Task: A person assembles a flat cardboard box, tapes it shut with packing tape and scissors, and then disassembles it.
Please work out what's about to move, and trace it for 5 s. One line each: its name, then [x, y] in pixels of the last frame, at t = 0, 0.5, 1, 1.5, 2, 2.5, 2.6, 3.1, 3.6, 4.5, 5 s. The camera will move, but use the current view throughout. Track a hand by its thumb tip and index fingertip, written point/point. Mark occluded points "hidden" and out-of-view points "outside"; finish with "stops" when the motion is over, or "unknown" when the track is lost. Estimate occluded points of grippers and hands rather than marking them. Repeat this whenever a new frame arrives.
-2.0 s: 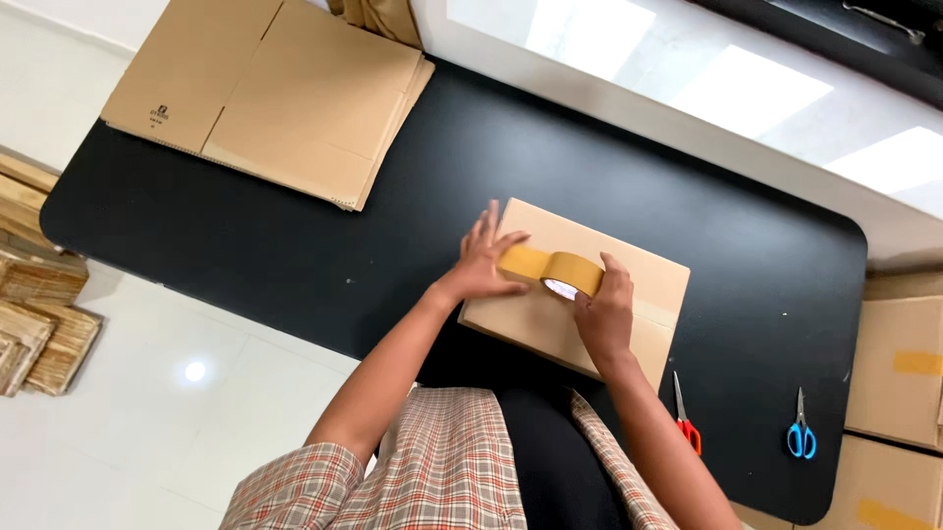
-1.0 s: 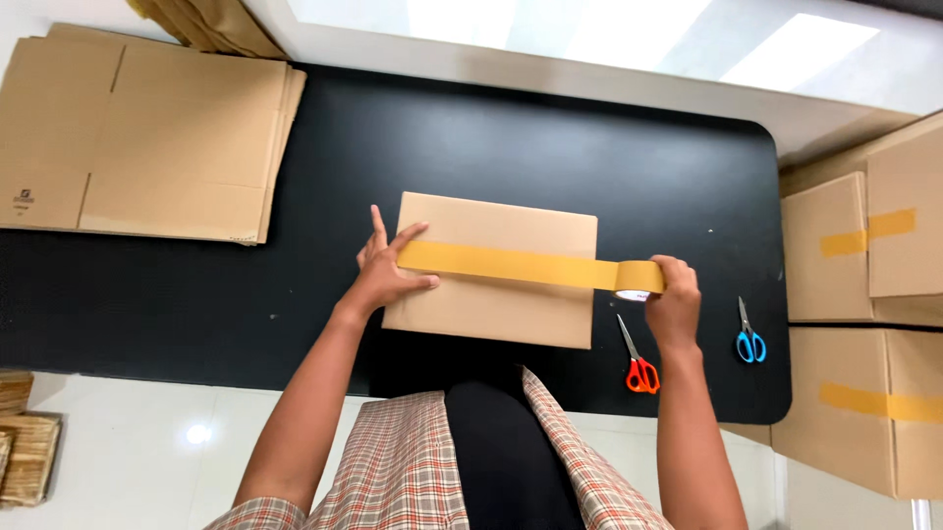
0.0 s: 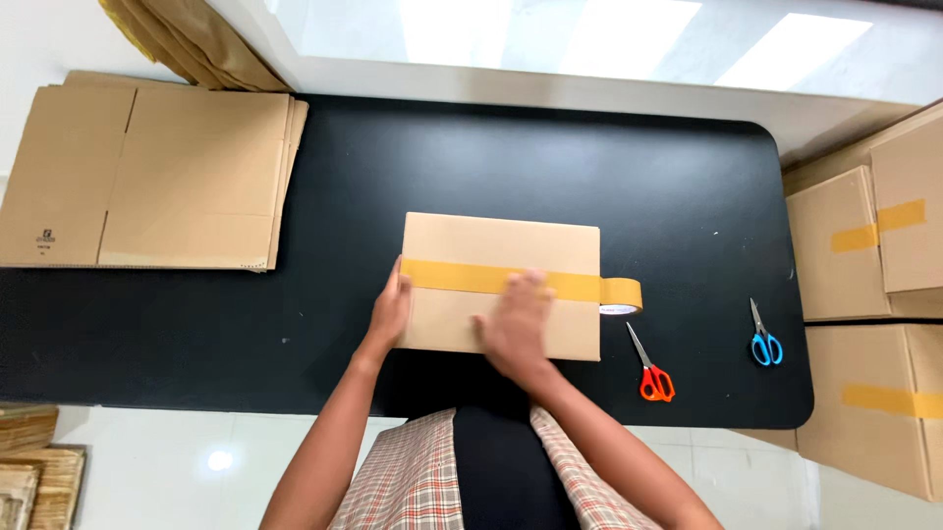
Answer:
small cardboard box with yellow tape: [501, 286] [486, 288] [480, 282] [480, 282] [480, 282] [480, 282] [480, 282] [480, 282] [480, 282] [483, 286] [536, 319]
roll of tan packing tape: [620, 296] [620, 296] [620, 296] [586, 303] [583, 303] [565, 300] [581, 290] [625, 297] [612, 388] [616, 348] [616, 348]
red-handled scissors: [650, 370] [650, 370] [636, 366] [624, 369] [611, 388] [590, 343] [581, 354] [629, 360] [651, 373] stops
left hand: [409, 275]/[403, 257] [391, 271]/[398, 279] [562, 267]/[568, 248] [612, 303]/[590, 297] [588, 305]/[589, 302] [575, 303]/[572, 294] [585, 294]/[585, 286] [614, 324]/[630, 312] [612, 408]/[623, 411] [403, 304]/[356, 271] [422, 310]/[422, 259]
right hand: [475, 318]/[513, 279] [612, 316]/[603, 303] [636, 385]/[647, 382] [625, 393]/[634, 384] [615, 402]/[593, 409] [578, 347]/[570, 356] [571, 369]/[565, 367] [625, 371]/[622, 371] [568, 342]/[559, 327] [584, 298]/[593, 292] [639, 398]/[662, 382]

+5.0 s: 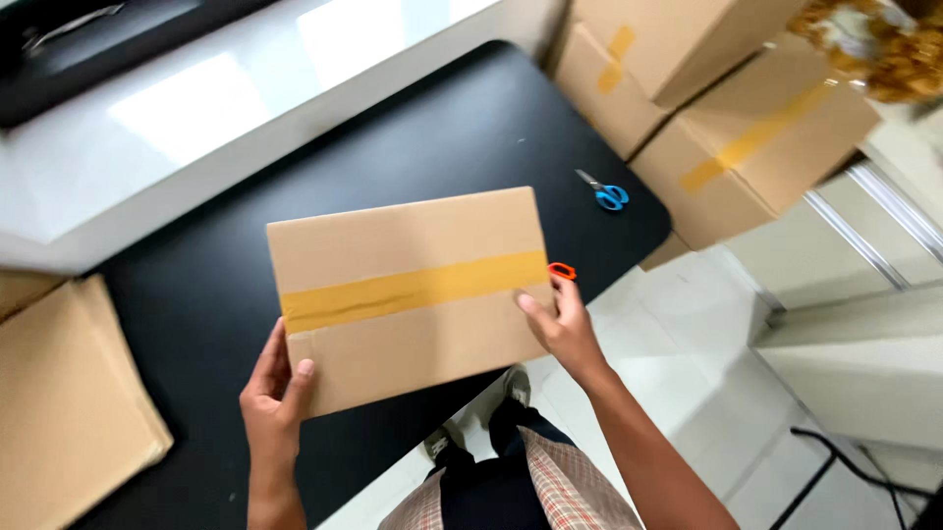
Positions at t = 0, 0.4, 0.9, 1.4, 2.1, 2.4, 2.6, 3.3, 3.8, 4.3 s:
small cardboard box with yellow tape: [413, 299] [655, 300] [853, 295] [854, 173] [820, 107] [843, 81] [856, 66] [877, 64] [867, 63] [848, 85]
left hand: [308, 363]/[282, 323] [563, 323]/[540, 268] [790, 273]/[751, 226] [795, 150]/[770, 111] [827, 58]/[742, 73] [867, 60]/[786, 40] [892, 45]/[796, 46] [887, 8]/[808, 4] [874, 11]/[803, 8] [760, 162]/[748, 162]
right hand: [524, 298]/[539, 273] [773, 351]/[782, 328] outside [942, 221]/outside [873, 177]/[852, 199] [900, 149]/[880, 160] outside/[918, 143] outside outside [896, 174]/[842, 181]

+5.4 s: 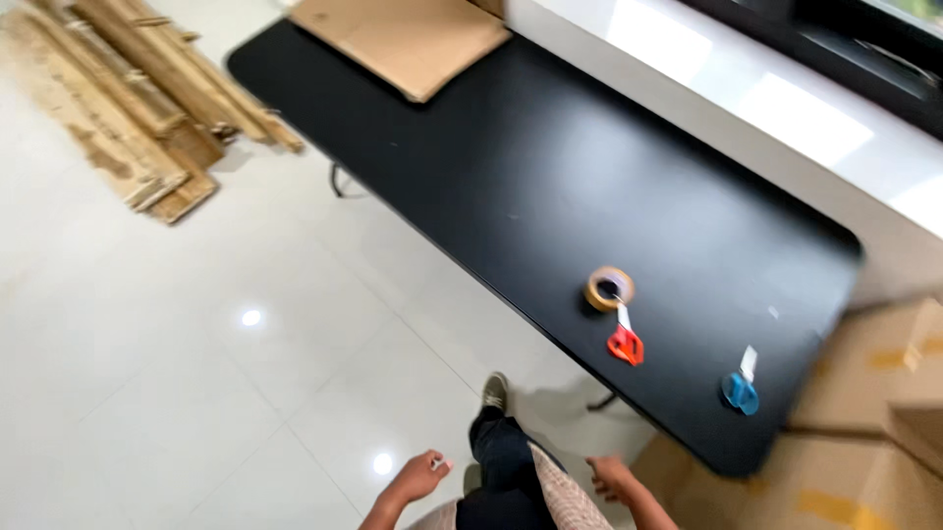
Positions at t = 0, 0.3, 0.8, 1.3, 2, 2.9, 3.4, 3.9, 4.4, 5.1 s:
cardboard box with printed logo and torn flap: [401, 37] [401, 37] [401, 37] [401, 37] [404, 30] [432, 154] [463, 138] [527, 114] [552, 95] [551, 107]
left hand: [456, 459]/[445, 455] [421, 388]/[420, 396] [403, 251]/[410, 254] [353, 167]/[363, 177] [341, 134]/[351, 142] [366, 171]/[362, 154] [409, 136]/[377, 90] [427, 83]/[445, 37] [453, 59]/[468, 21] [433, 41]/[455, 45]
right hand: [585, 456]/[588, 473] [525, 376]/[523, 389] [443, 178]/[436, 186] [432, 108]/[432, 117] [434, 117]/[434, 127] [489, 257]/[487, 255] [538, 249]/[545, 240] [620, 189]/[614, 211] [594, 180]/[602, 188] [627, 135]/[621, 154]

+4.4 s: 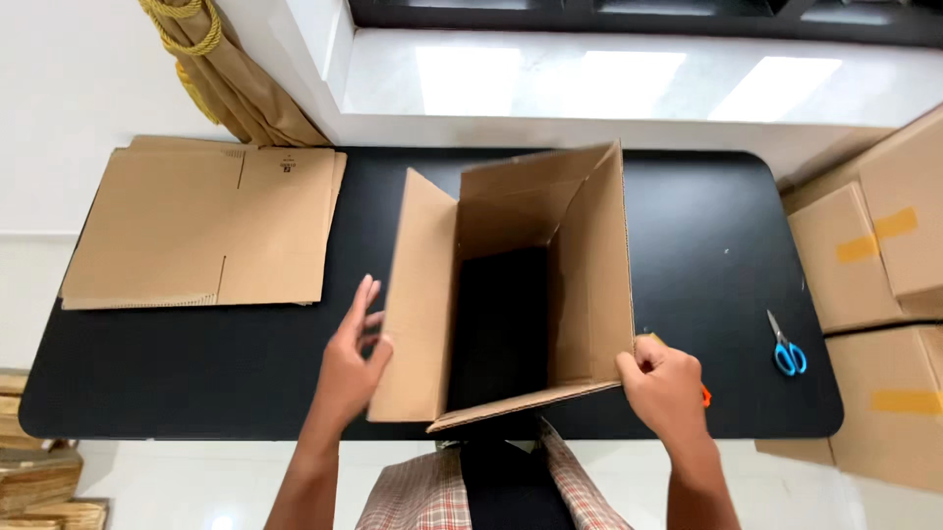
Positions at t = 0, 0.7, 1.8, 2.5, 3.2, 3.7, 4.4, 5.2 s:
cardboard box with printed logo and torn flap: [508, 287] [513, 291] [509, 298] [514, 306] [512, 300] [517, 295] [519, 306] [515, 303]
left hand: [386, 337]/[365, 279] [349, 339]/[381, 327] [399, 312]/[373, 269] [382, 437]/[426, 359] [418, 432]/[435, 374] [416, 393]/[428, 359] [424, 347]/[427, 301] [451, 322]/[425, 286]
right hand: [632, 363]/[658, 378] [629, 298]/[627, 312] [592, 303]/[615, 245] [608, 294]/[623, 277] [541, 316]/[541, 303] [599, 215]/[597, 185] [592, 272]/[609, 230] [617, 351]/[626, 389]

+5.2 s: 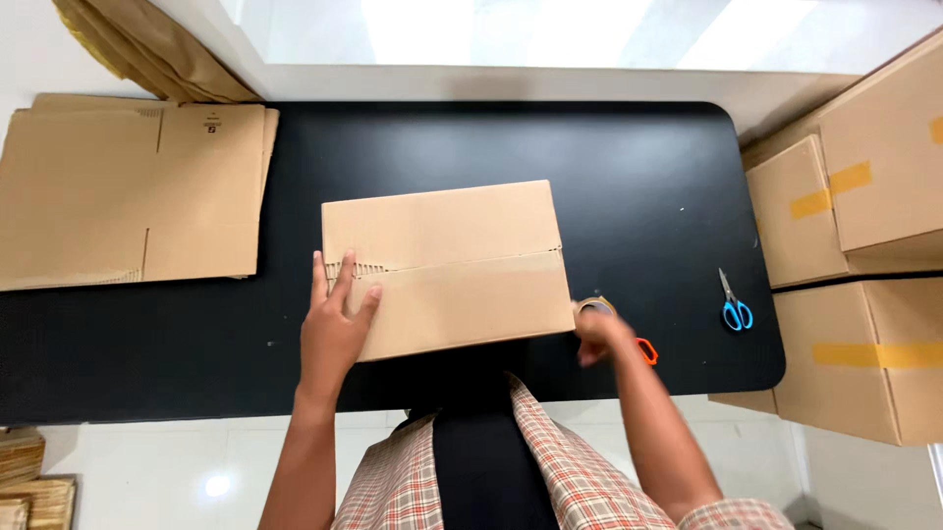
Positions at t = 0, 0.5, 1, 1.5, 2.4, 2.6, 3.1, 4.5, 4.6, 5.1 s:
roll of tan packing tape: [595, 311] [610, 286] [489, 254] [481, 261] [486, 263] [481, 268] [468, 273] [476, 263] [475, 263] [485, 270]
cardboard box with printed logo and torn flap: [446, 269] [449, 270] [457, 277] [450, 289] [450, 289] [450, 289] [450, 289] [450, 289] [450, 289] [459, 290]
left hand: [379, 292]/[351, 253] [380, 290]/[354, 252] [386, 293]/[364, 251] [454, 251]/[449, 244] [297, 252]/[306, 254] [298, 259]/[306, 261] [290, 253]/[295, 258] [357, 278]/[349, 274] [321, 266]/[331, 258] [392, 306]/[368, 252]
right hand: [568, 311]/[578, 348] [597, 295]/[583, 304] [505, 266]/[512, 223] [501, 263]/[499, 248] [521, 256]/[508, 229] [516, 261]/[504, 231] [513, 255]/[486, 230] [499, 266]/[513, 234] [494, 269]/[510, 239] [515, 269]/[514, 239]

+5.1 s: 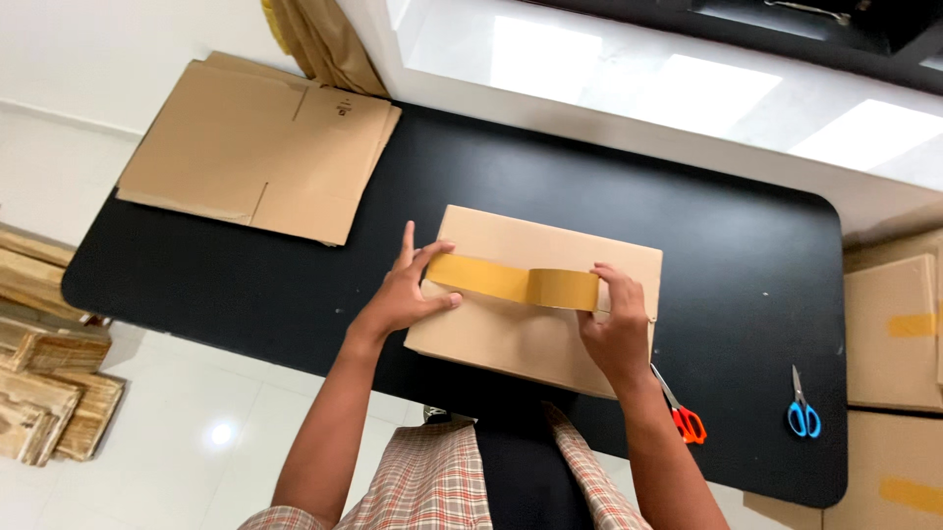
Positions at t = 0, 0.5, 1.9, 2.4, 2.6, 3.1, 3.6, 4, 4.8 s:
roll of tan packing tape: [563, 290] [751, 330] [763, 259] [761, 208] [788, 216] [620, 207] [623, 236] [617, 250] [630, 272]
cardboard box with printed logo and torn flap: [533, 302] [515, 292] stops
left hand: [461, 302]/[453, 247] [439, 299]/[430, 244] [538, 311]/[528, 233] [530, 259]/[524, 258] [503, 238]/[495, 240] [450, 224]/[449, 229] [401, 259]/[401, 246] [379, 248]/[366, 202] [376, 237]/[361, 193]
right hand: [586, 299]/[594, 270] [785, 338]/[777, 314] [825, 219]/[806, 199] [822, 123]/[851, 103] [845, 167]/[832, 140] [633, 203]/[617, 216] [641, 219]/[624, 250] [649, 236]/[633, 262] [664, 263]/[656, 255]

